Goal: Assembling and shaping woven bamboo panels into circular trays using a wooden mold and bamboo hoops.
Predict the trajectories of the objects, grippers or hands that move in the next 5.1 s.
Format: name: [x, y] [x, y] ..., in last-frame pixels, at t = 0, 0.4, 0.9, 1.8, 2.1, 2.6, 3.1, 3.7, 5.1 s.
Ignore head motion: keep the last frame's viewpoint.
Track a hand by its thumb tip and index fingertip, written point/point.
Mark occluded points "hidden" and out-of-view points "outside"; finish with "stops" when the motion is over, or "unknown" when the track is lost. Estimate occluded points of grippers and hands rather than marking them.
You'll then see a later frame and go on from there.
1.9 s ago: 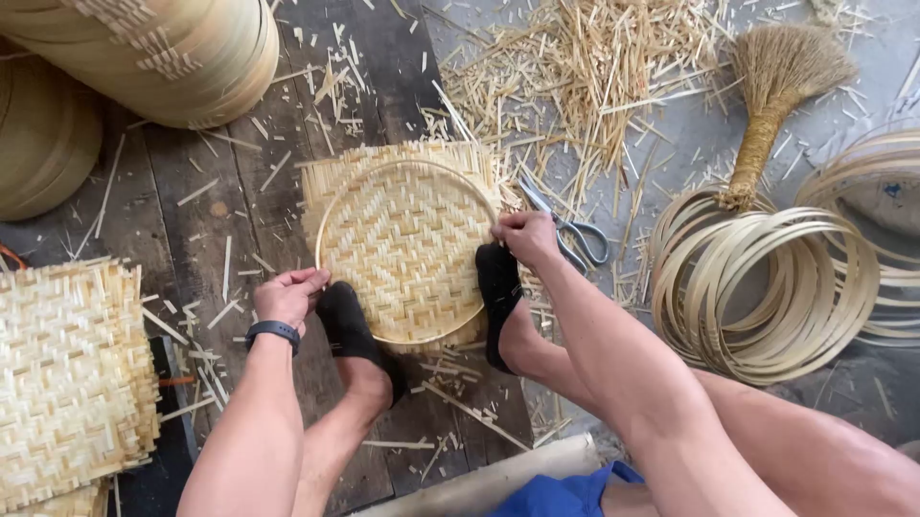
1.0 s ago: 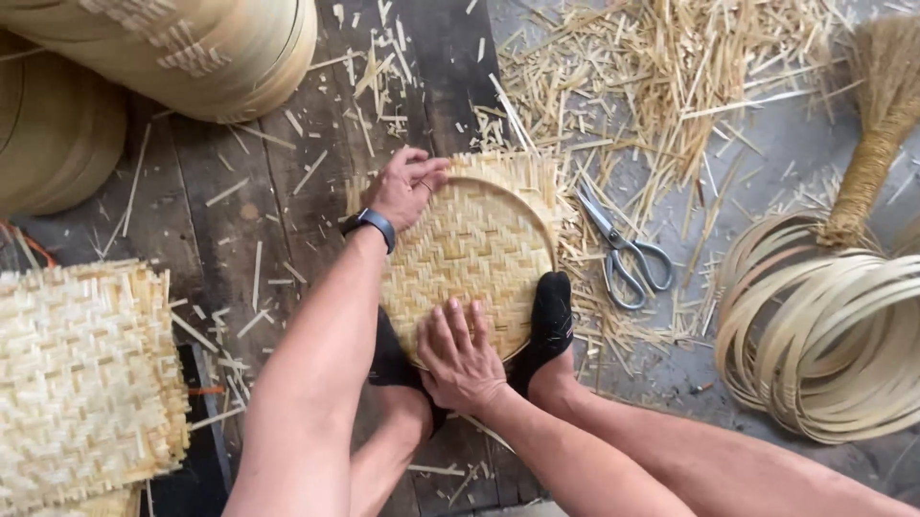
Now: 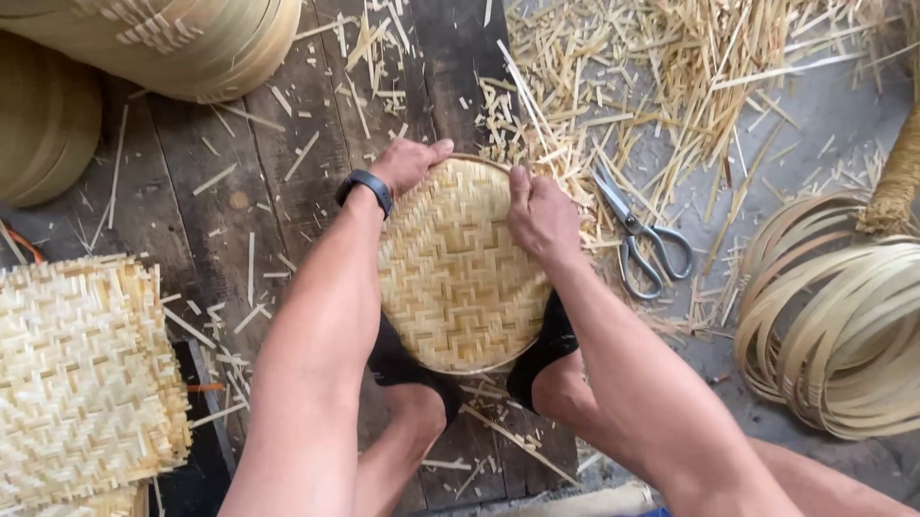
round wooden mold: hidden hidden hidden hidden [480, 270] [475, 279] [448, 261] [448, 266] [449, 277]
woven bamboo panel: [463, 266] [467, 263] [457, 266] [449, 263] [478, 271] [474, 279] [447, 260] [447, 265] [448, 276]
bamboo hoop: [464, 264] [469, 263] [457, 267] [449, 265] [478, 269] [474, 279] [447, 260] [447, 265] [448, 276]
metal scissors: [638, 234] [638, 234] [638, 234] [638, 234] [638, 234] [622, 242] [586, 262] [566, 237] [570, 233]
left hand: [450, 144]/[442, 175] [410, 170]/[407, 194] [364, 192]/[358, 185] [308, 269]/[331, 257] [303, 254]/[380, 251] [532, 249]/[448, 214] [519, 289]/[505, 228] [502, 306]/[514, 241] [504, 252]/[412, 230]
right hand: [527, 163]/[527, 195] [526, 161]/[528, 203] [553, 177]/[566, 176] [574, 242]/[554, 249] [611, 235]/[559, 248] [628, 288]/[654, 261] [575, 287]/[609, 261] [576, 247]/[598, 243] [587, 247]/[598, 237]

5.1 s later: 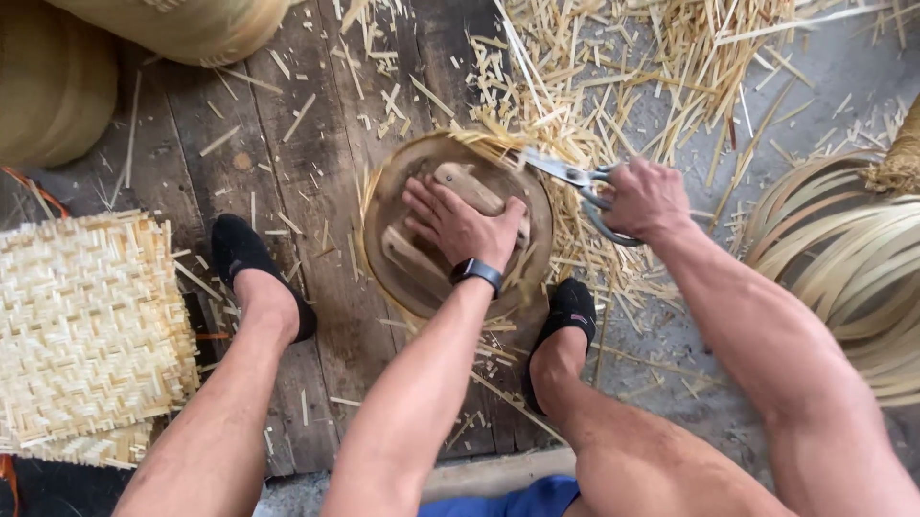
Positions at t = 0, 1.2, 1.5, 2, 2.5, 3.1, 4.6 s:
metal scissors: [586, 184] [559, 176] [575, 178] [554, 181] [565, 199] [575, 186] [578, 188]
left hand: [514, 201]/[421, 178] [515, 261]/[476, 178] [503, 278]/[496, 188] [498, 282]/[507, 209] [509, 228]/[433, 216] [519, 252]/[458, 206] [493, 294]/[478, 223]
right hand: [605, 199]/[619, 189] [573, 201]/[601, 172] [581, 201]/[616, 173] [567, 203]/[602, 181] [577, 224]/[602, 209] [608, 197]/[619, 183] [611, 194]/[625, 191]

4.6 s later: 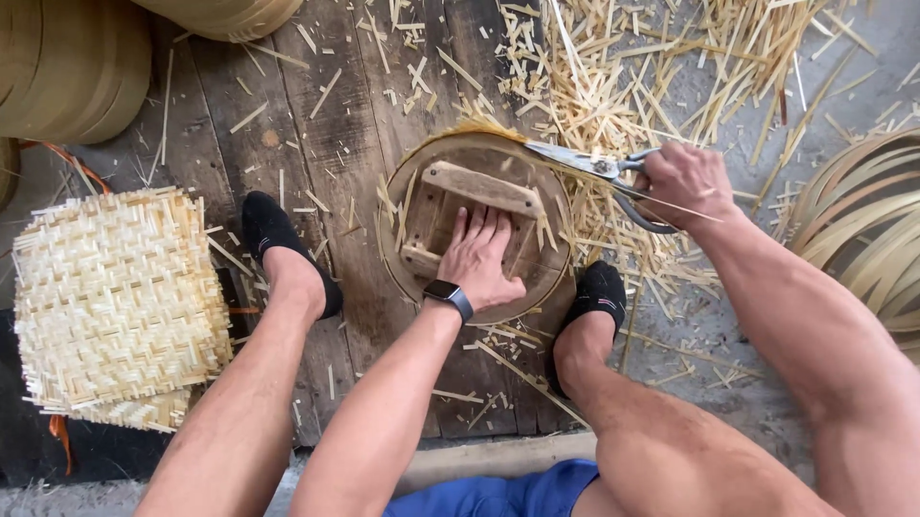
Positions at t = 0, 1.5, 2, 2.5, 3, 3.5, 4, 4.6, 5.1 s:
round wooden mold: [476, 227] [479, 237] [479, 236] [496, 235] [484, 233] [487, 229] [499, 200] [498, 195] [597, 236]
woven bamboo panel: [476, 227] hidden hidden hidden hidden hidden hidden hidden [579, 181]
bamboo hoop: [476, 227] [479, 237] [479, 236] [494, 234] [484, 232] [487, 229] [498, 201] [498, 197] [585, 200]
metal scissors: [607, 171] [604, 178] [660, 134] [686, 157] stops
left hand: [514, 281]/[500, 208] [464, 295]/[495, 281] [470, 153]/[470, 157] [540, 153]/[521, 150] [425, 128]/[407, 150] [405, 199]/[392, 199] [426, 265]/[419, 262] [448, 271]/[433, 269] [502, 285]/[480, 216]
right hand: [642, 177]/[657, 174] [620, 203]/[643, 174] [669, 185]/[694, 158] [579, 208]/[577, 215] [571, 239]/[579, 242] [571, 252]/[576, 251] [583, 235]/[586, 229] [573, 226]/[603, 199] [627, 191]/[599, 177]

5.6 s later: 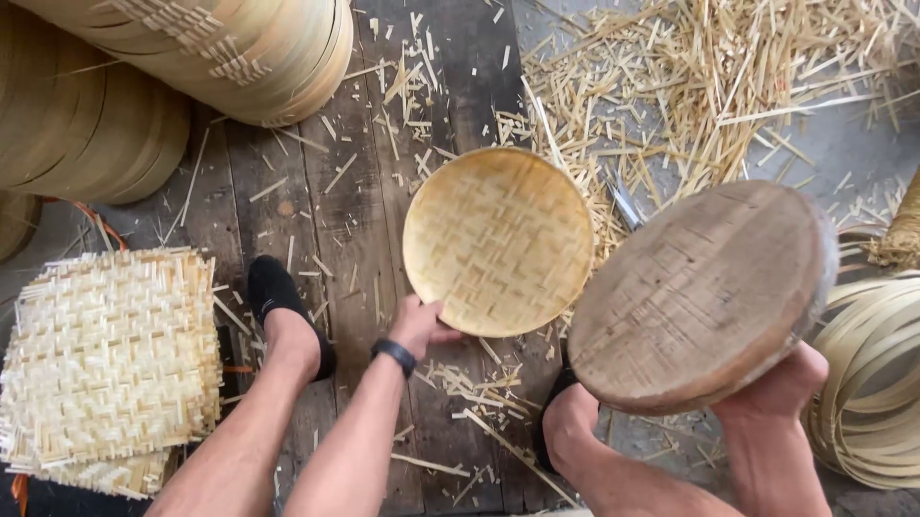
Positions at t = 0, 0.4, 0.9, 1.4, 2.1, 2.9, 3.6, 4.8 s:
round wooden mold: [700, 297] [680, 308] [481, 271] [476, 264] [478, 257] [478, 257] hidden hidden
woven bamboo panel: [112, 356] [112, 356] [112, 356] [85, 359] [120, 312] [26, 304] [468, 257] [460, 264]
left hand: [442, 298]/[446, 288] [478, 143]/[457, 132] [402, 261]/[392, 262] [214, 342]/[170, 349] [241, 308]/[157, 304] [74, 309]/[67, 311] [398, 289]/[355, 265] [388, 282]/[368, 275]
right hand: [773, 321]/[746, 271] [754, 322]/[716, 279] [569, 290]/[547, 283] [559, 303]/[551, 323] [561, 306]/[550, 322] [579, 296]/[569, 302] [544, 278]/[556, 266] [474, 317]/[466, 271]

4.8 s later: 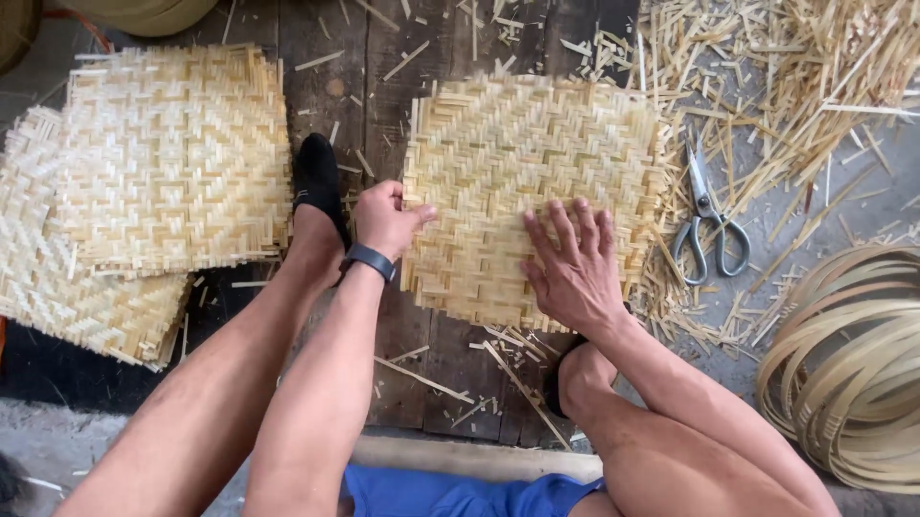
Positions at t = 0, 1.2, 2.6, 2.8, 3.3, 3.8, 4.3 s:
bamboo hoop: hidden outside [662, 196] [665, 184] [569, 164] [547, 148] [517, 179]
bunch of bamboo hoops: [855, 381] outside [904, 296] stops
left hand: [431, 208]/[411, 196] [431, 201]/[404, 181] [497, 160]/[407, 32] [431, 122]/[479, 123] [369, 97]/[384, 131] [369, 135]/[391, 161] [417, 189]/[409, 179]
right hand: [525, 261]/[529, 210] outside [835, 394]/[830, 380] outside [785, 102]/[766, 55] [734, 159]/[738, 108] [623, 187]/[627, 155]

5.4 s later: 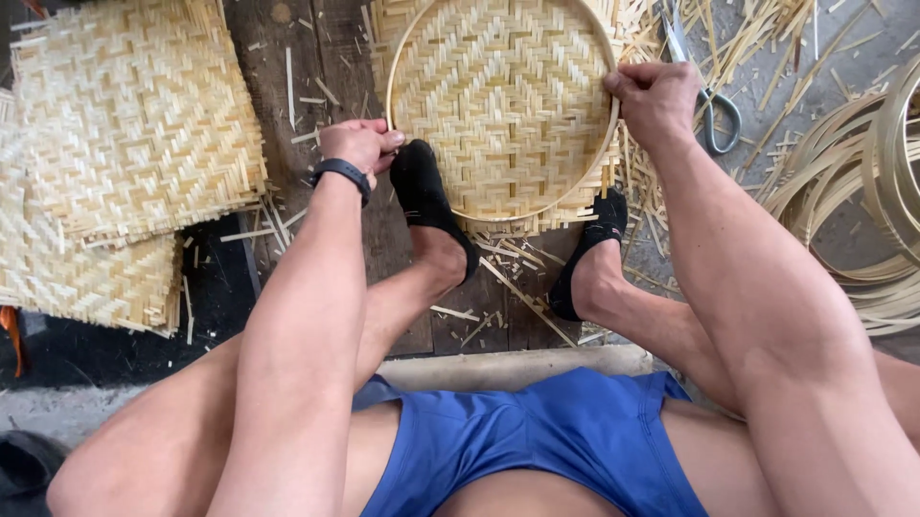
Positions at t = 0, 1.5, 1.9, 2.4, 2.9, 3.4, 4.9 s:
metal scissors: [701, 93] [701, 93] [701, 93] [701, 93] [701, 93] [701, 93] [654, 156]
woven bamboo panel: [496, 108] [504, 73] [506, 101] [496, 119] [492, 115] [483, 121] [498, 122]
bamboo hoop: [503, 101] [503, 105] [504, 119] [494, 126] [492, 117] [483, 123] [498, 124]
left hand: [393, 135]/[387, 125] outside/[484, 2] outside/[493, 8] [412, 22]/[404, 74] [360, 52]/[358, 50] [365, 95]/[382, 117] [563, 151]/[515, 79]
right hand: [611, 81]/[618, 74] outside outside/[592, 8] [590, 13]/[578, 73] outside [627, 121]/[620, 134] [649, 182]/[660, 170]

